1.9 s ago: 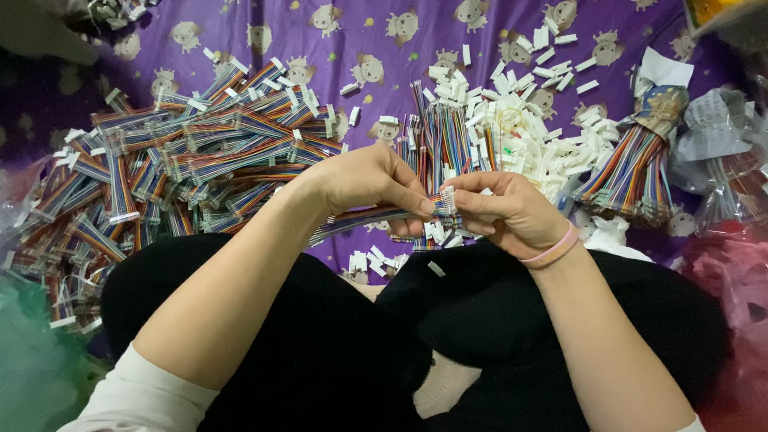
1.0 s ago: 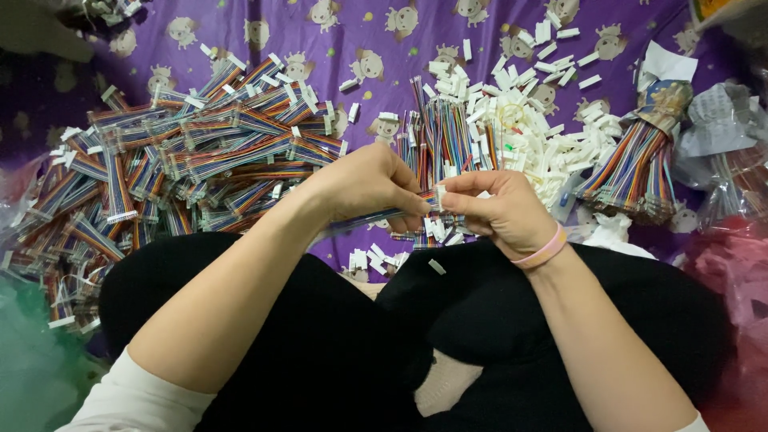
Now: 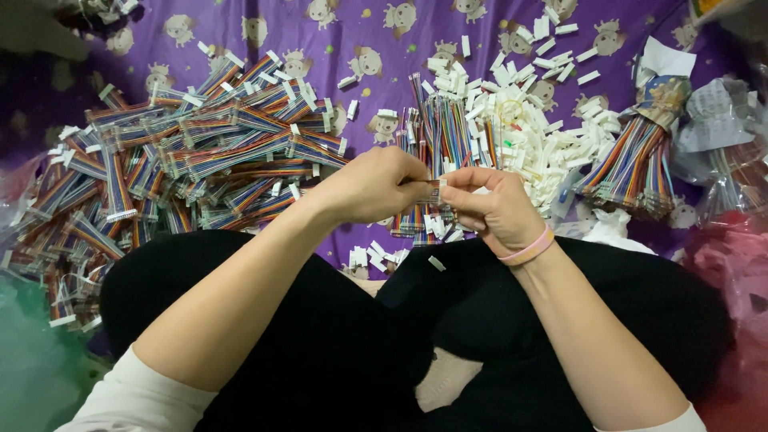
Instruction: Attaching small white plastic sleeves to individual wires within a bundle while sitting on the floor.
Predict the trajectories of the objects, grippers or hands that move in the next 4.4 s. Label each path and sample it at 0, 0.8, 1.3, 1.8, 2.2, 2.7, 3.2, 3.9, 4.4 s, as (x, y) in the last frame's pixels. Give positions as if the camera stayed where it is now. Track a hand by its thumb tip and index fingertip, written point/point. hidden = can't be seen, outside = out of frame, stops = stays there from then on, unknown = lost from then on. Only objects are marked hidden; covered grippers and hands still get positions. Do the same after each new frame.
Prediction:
rainbow ribbon cable: (384, 198) (389, 182) (391, 182) (410, 180) (411, 182) (253, 141) stops
rainbow ribbon cable: hidden hidden hidden hidden (403, 162) (403, 164) (438, 173) (456, 118) (416, 137)
white plastic connector sleeve: (442, 191) (457, 176) (455, 175) (446, 180) (438, 184) (311, 123) stops
left hand: (429, 186)/(425, 201) (429, 182)/(421, 186) (442, 187)/(430, 189) (428, 189)/(422, 194) (424, 194)/(424, 200) (432, 194)/(401, 198) (453, 192)/(434, 199) (455, 170)/(461, 184) (423, 108)/(435, 122)
right hand: (440, 192)/(441, 182) (464, 178)/(455, 172) (460, 180)/(448, 173) (446, 183)/(446, 173) (437, 186)/(437, 176) (483, 136)/(473, 155) (447, 175)/(447, 207) (441, 194)/(456, 210) (429, 205)/(456, 221)

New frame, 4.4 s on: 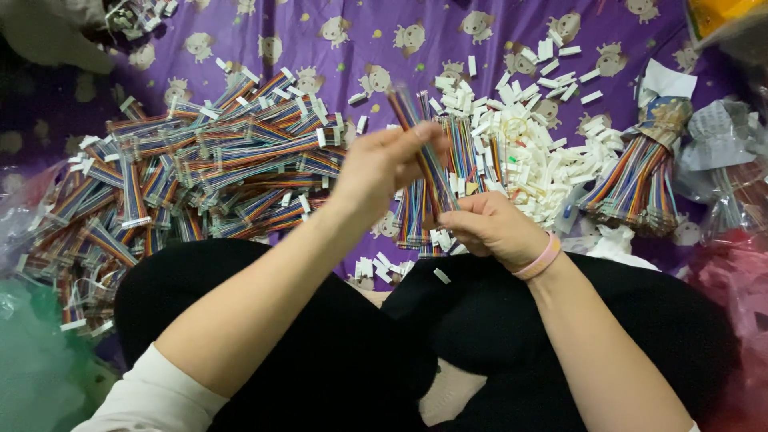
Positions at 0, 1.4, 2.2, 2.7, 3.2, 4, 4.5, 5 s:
rainbow ribbon cable: (424, 152) (421, 247) (422, 237) (421, 242) (422, 229) (394, 221) (382, 228) (382, 227)
white plastic connector sleeve: hidden hidden hidden hidden hidden (462, 193) (459, 201) (459, 214)
left hand: (430, 125)/(442, 138) (463, 207)/(461, 210) (458, 198)/(457, 202) (462, 199)/(459, 204) (470, 195)/(468, 201) (454, 205)/(457, 204) (444, 222)/(441, 223) (441, 226)/(440, 228)
right hand: (434, 218)/(461, 234) (466, 175)/(460, 184) (481, 166)/(474, 201) (471, 159)/(492, 223) (477, 158)/(468, 183) (460, 196)/(445, 181) (464, 205)/(450, 189) (465, 214)/(448, 194)

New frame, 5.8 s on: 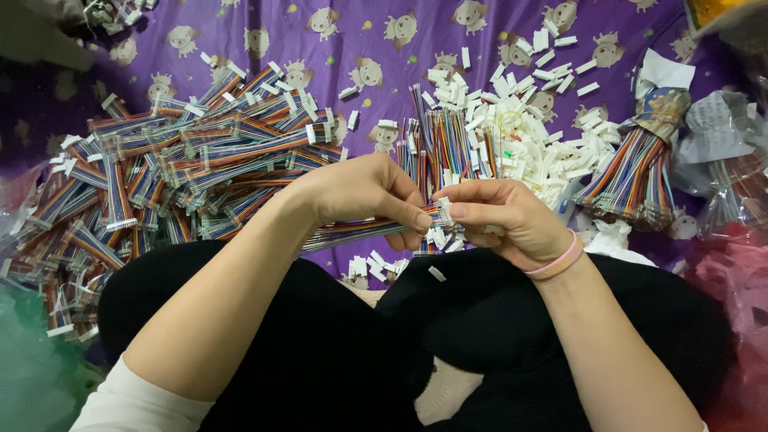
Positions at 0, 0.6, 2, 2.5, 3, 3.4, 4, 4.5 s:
rainbow ribbon cable: (370, 229) (368, 230) (378, 239) (381, 239) (387, 224) (389, 217) (387, 217) (388, 227)
white plastic connector sleeve: (445, 212) (447, 216) (457, 213) hidden hidden hidden hidden (459, 202)
left hand: (430, 228)/(425, 230) (430, 231)/(425, 232) (439, 233)/(432, 233) (445, 229)/(435, 231) (450, 204)/(442, 211) (449, 191)/(449, 193) (442, 187)/(446, 189) (446, 216)/(449, 214)
right hand: (452, 213)/(436, 195) (455, 218)/(440, 199) (450, 202)/(443, 203) (452, 186)/(444, 200) (452, 178)/(441, 179) (473, 162)/(444, 180) (480, 165)/(448, 157) (462, 195)/(448, 183)

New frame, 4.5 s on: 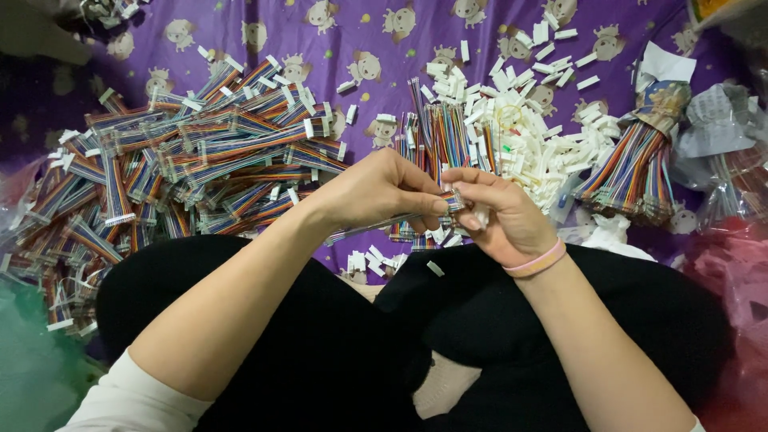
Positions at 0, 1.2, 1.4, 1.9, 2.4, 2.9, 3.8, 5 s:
rainbow ribbon cable: (386, 221) (368, 220) (367, 220) (365, 221) (368, 221) (370, 223) (391, 195) (281, 140)
white plastic connector sleeve: (457, 196) (447, 209) (446, 209) (438, 207) (437, 206) (437, 202) (438, 190) (285, 79)
left hand: (444, 209)/(447, 207) (428, 222)/(427, 221) (424, 216)/(420, 218) (423, 221)/(419, 221) (423, 218)/(420, 220) (426, 208)/(430, 217) (425, 187)/(419, 206) (424, 184)/(418, 191)
right hand: (460, 188)/(446, 177) (453, 213)/(439, 195) (451, 212)/(438, 195) (442, 210)/(435, 195) (438, 207)/(433, 195) (435, 202)/(435, 193) (437, 192)/(440, 182) (441, 192)/(446, 218)

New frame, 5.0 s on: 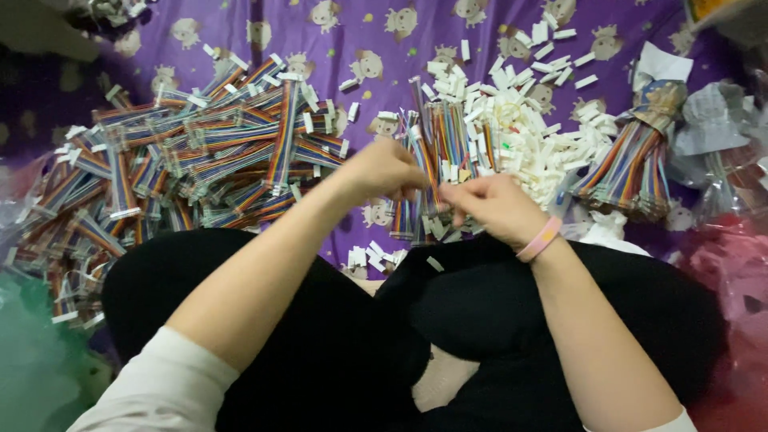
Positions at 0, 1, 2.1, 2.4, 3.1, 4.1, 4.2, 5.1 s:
rainbow ribbon cable: (426, 156) (458, 114) (414, 223) (414, 220) (411, 215) (408, 216) (408, 215) (382, 213)
left hand: (424, 181)/(418, 189) (458, 172)/(458, 186) (463, 193)/(462, 196) (461, 187)/(461, 188) (456, 180)/(457, 184) (462, 179)/(462, 186) (463, 180)/(463, 183) (442, 201)/(443, 200)
right hand: (440, 189)/(445, 214) (440, 190)/(447, 207) (466, 158)/(453, 161) (466, 159)/(459, 161) (464, 158)/(460, 161) (469, 149)/(468, 175) (469, 147)/(468, 180) (467, 164)/(454, 155)

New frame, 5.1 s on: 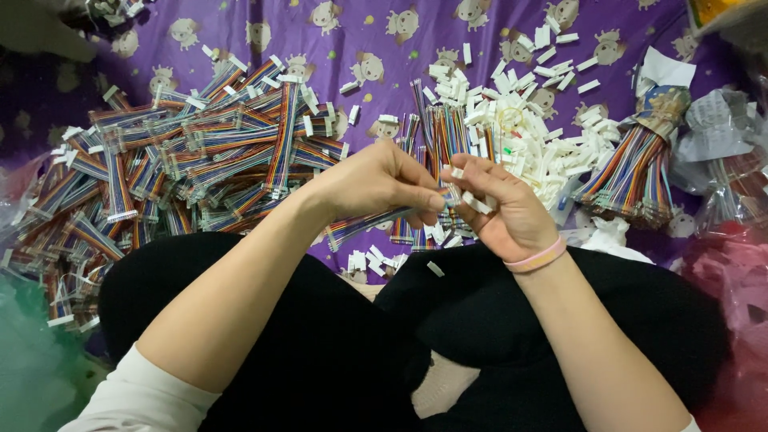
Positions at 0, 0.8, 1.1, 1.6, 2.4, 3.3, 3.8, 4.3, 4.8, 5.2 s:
rainbow ribbon cable: (382, 217) (368, 219) (368, 219) (367, 221) (369, 221) (381, 207) (386, 192) (294, 139) (283, 114) (283, 114)
rainbow ribbon cable: hidden hidden hidden hidden hidden hidden (404, 169) (404, 169) (420, 168) (431, 141)
white plastic connector sleeve: (456, 173) (448, 203) (447, 205) (438, 204) (436, 201) (440, 197) (442, 187) (354, 116) (333, 90) (333, 90)
left hand: (443, 205)/(444, 204) (430, 219)/(426, 219) (430, 218)/(426, 218) (425, 221)/(418, 219) (420, 213)/(419, 214) (430, 204)/(427, 219) (427, 192)/(422, 197) (351, 141)/(341, 142) (426, 177)/(413, 190) (446, 149)/(436, 161)
right hand: (468, 167)/(455, 158) (458, 206)/(446, 192) (455, 206)/(443, 195) (444, 204)/(436, 193) (436, 198)/(434, 189) (437, 196)/(440, 186) (440, 186)/(440, 179) (471, 153)/(464, 156) (436, 194)/(434, 188) (439, 191)/(435, 202)

